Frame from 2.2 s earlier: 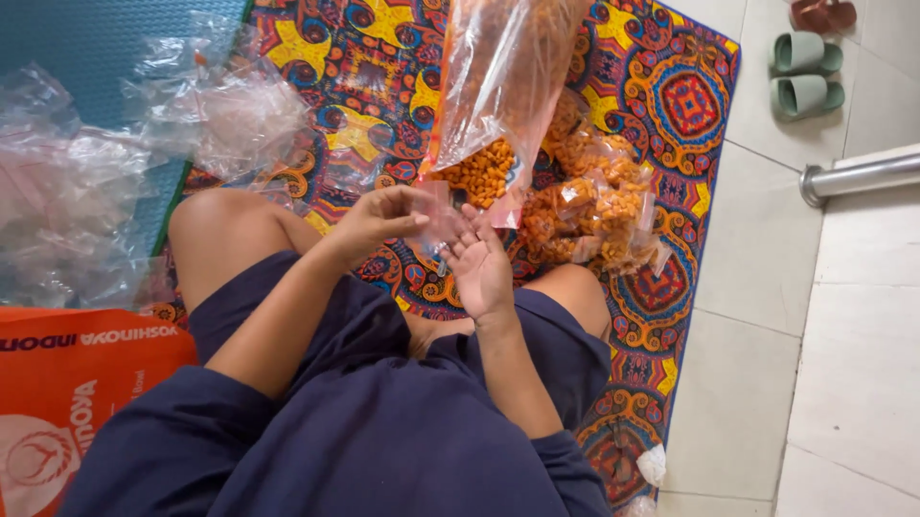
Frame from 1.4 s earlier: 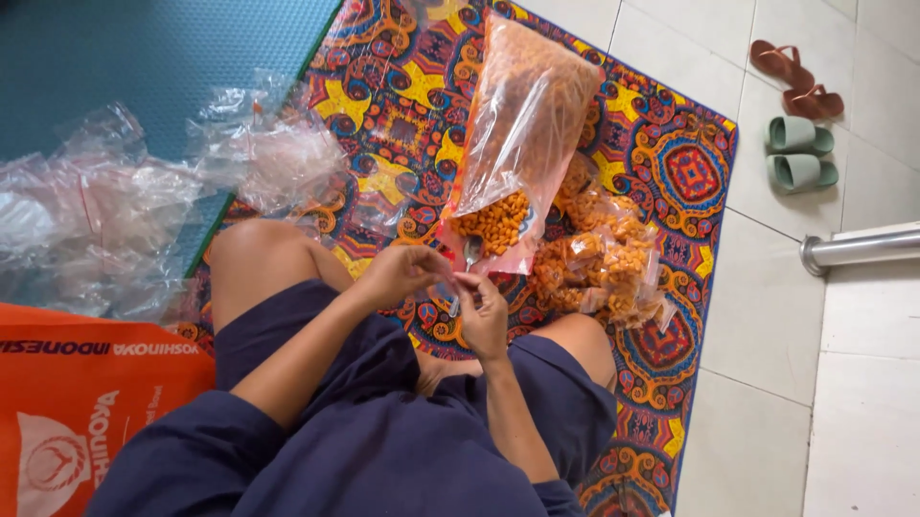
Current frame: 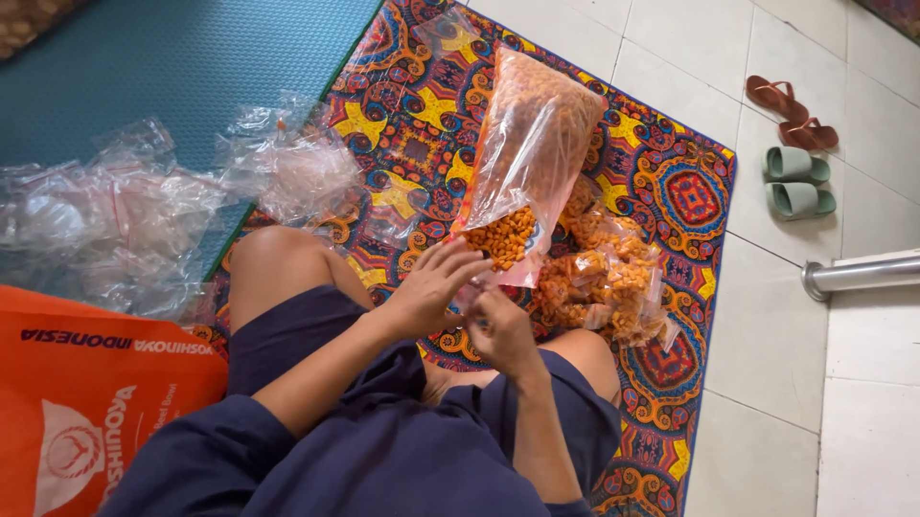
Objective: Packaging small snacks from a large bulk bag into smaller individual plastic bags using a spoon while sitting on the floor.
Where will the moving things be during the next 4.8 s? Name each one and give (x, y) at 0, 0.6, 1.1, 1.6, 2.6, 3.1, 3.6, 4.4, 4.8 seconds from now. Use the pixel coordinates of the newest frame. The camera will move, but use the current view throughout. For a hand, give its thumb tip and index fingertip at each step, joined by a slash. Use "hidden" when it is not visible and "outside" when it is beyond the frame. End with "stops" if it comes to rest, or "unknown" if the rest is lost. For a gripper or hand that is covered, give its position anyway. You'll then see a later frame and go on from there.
small clear zip plastic bag: (467, 292) (461, 304) (450, 300) (446, 293) (459, 301) (470, 274) (470, 277) (430, 283) (435, 284)
left hand: (469, 320)/(492, 262) (443, 312)/(466, 284) (454, 331)/(465, 282) (446, 315)/(451, 285) (482, 322)/(481, 275) (486, 294)/(482, 241) (470, 295)/(483, 251) (457, 293)/(444, 267) (457, 291)/(446, 264)
right hand: (463, 314)/(469, 316) (447, 322)/(455, 325) (446, 326)/(439, 316) (456, 330)/(435, 302) (474, 301)/(457, 291) (505, 293)/(512, 278) (451, 297)/(450, 287) (457, 302)/(477, 300) (464, 302)/(468, 301)

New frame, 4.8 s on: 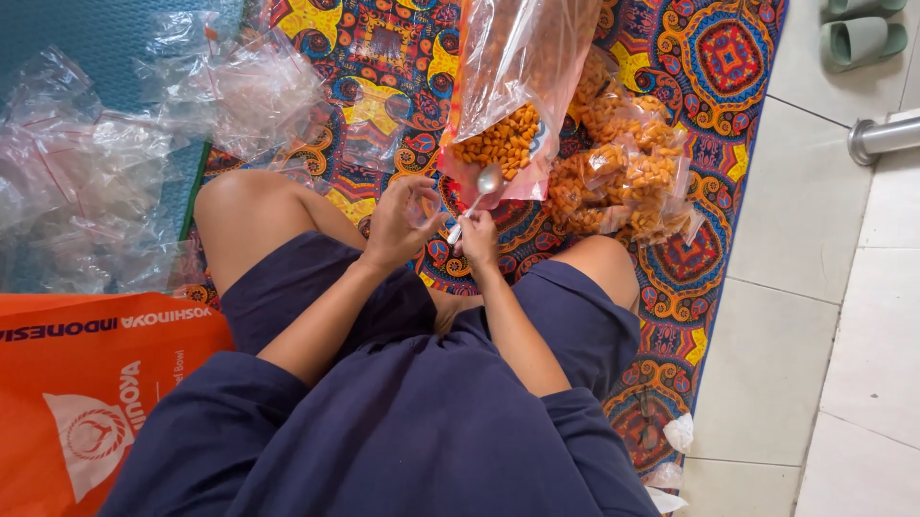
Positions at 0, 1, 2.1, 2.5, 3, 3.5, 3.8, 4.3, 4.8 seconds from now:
metal spoon: (479, 197) (490, 181) (474, 187) (483, 190) (446, 210) (459, 211) (505, 184) (475, 201) (491, 198)
left hand: (450, 215)/(433, 185) (446, 220)/(435, 183) (443, 227)/(436, 181) (435, 218)/(425, 170) (443, 214)/(432, 162) (435, 216)/(427, 184) (437, 217)/(430, 188) (440, 217)/(427, 188) (436, 215)/(423, 182)
right hand: (460, 217)/(465, 214) (498, 212)/(495, 207) (491, 203)/(486, 197) (507, 209)/(501, 201) (462, 240)/(457, 226) (493, 237)/(473, 217) (515, 217)/(514, 194) (488, 219)/(486, 206) (511, 222)/(504, 206)

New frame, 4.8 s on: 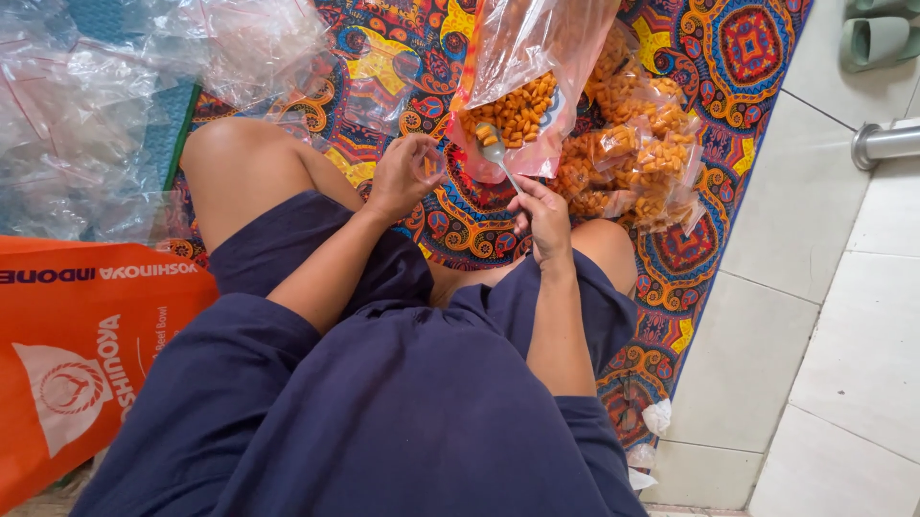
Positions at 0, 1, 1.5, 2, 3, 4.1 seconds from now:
metal spoon: (505, 167) (497, 150) (487, 161) (487, 167) (496, 153) (484, 166)
right hand: (523, 194)/(516, 176) (509, 182)/(505, 163) (500, 180)/(496, 167) (510, 198)/(502, 179) (506, 193)/(501, 165) (495, 185)/(491, 169)

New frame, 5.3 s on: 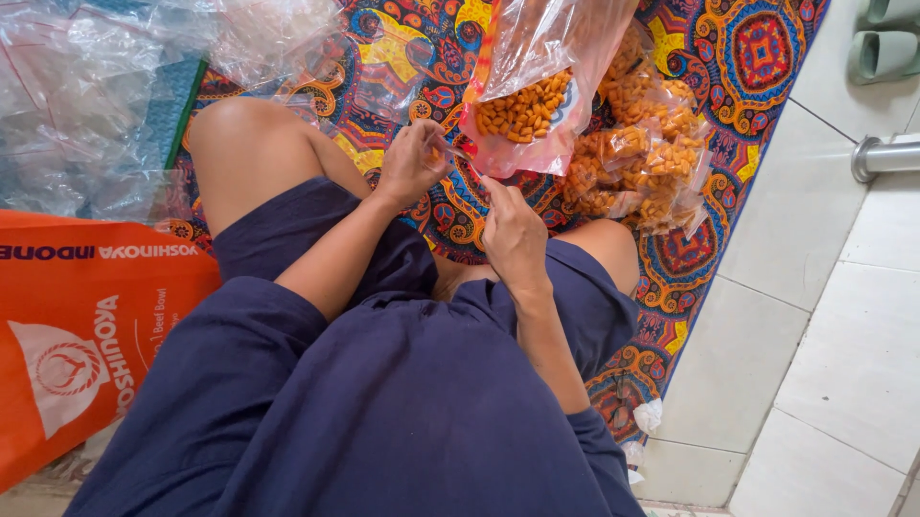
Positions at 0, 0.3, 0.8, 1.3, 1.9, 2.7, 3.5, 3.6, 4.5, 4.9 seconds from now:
metal spoon: (466, 161) (478, 163) (508, 152) (494, 154) (489, 168) (511, 155) (504, 162) (503, 163) (467, 167) (503, 158)
right hand: (498, 208)/(482, 177) (507, 194)/(494, 180) (518, 176)/(516, 167) (511, 169)/(504, 161) (519, 194)/(513, 183) (522, 185)/(518, 170) (527, 188)/(521, 177) (527, 190)/(520, 177) (502, 199)/(488, 184) (529, 189)/(517, 175)

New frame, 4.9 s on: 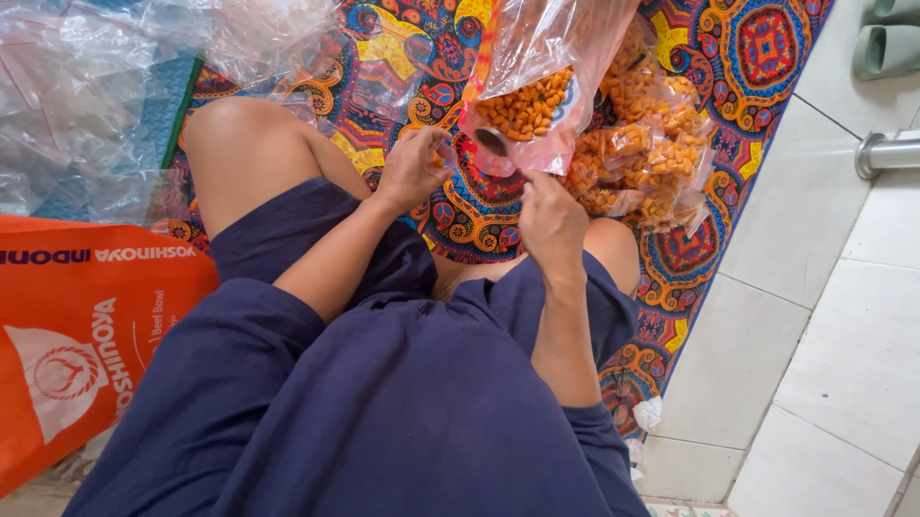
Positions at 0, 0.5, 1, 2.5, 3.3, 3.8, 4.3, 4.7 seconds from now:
metal spoon: (506, 157) (507, 155) (505, 158) (525, 149) (515, 160) (510, 168) (500, 167) (514, 163)
right hand: (532, 188)/(520, 174) (519, 175)/(516, 164) (532, 184)/(525, 173) (530, 175)/(529, 164) (531, 182)/(528, 169) (534, 188)/(529, 180) (529, 191)/(523, 181) (549, 192)/(542, 182)

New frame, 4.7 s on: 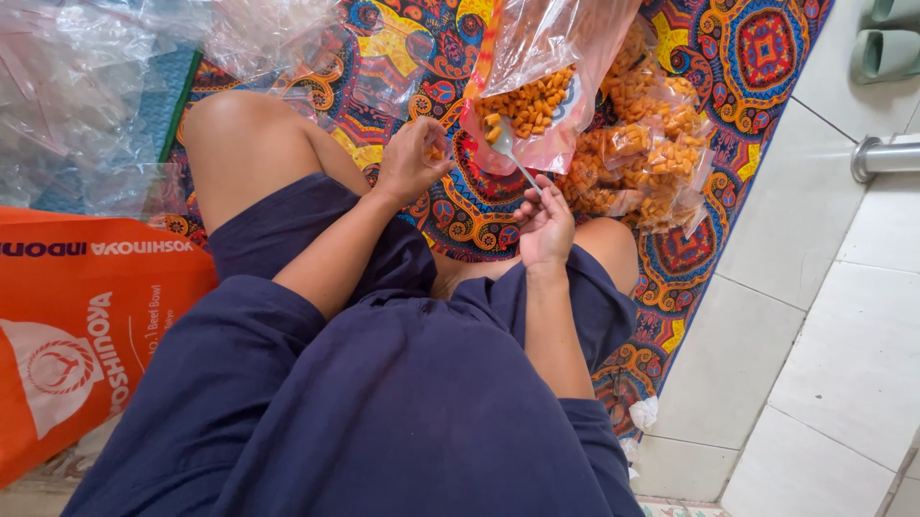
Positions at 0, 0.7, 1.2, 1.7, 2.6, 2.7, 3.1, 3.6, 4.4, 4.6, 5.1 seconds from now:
metal spoon: (513, 158) (497, 153) (514, 146) (505, 156) (461, 170) (453, 172) (530, 120) (549, 139) (540, 117) (521, 124) (530, 145)
right hand: (549, 188)/(542, 178) (511, 187)/(501, 174) (531, 173)/(532, 161) (536, 181)/(529, 171) (480, 208)/(466, 193) (460, 211)/(450, 194) (538, 156)/(541, 128) (553, 168)/(552, 150) (530, 152)/(538, 126) (518, 158)/(522, 133) (530, 171)/(529, 154)

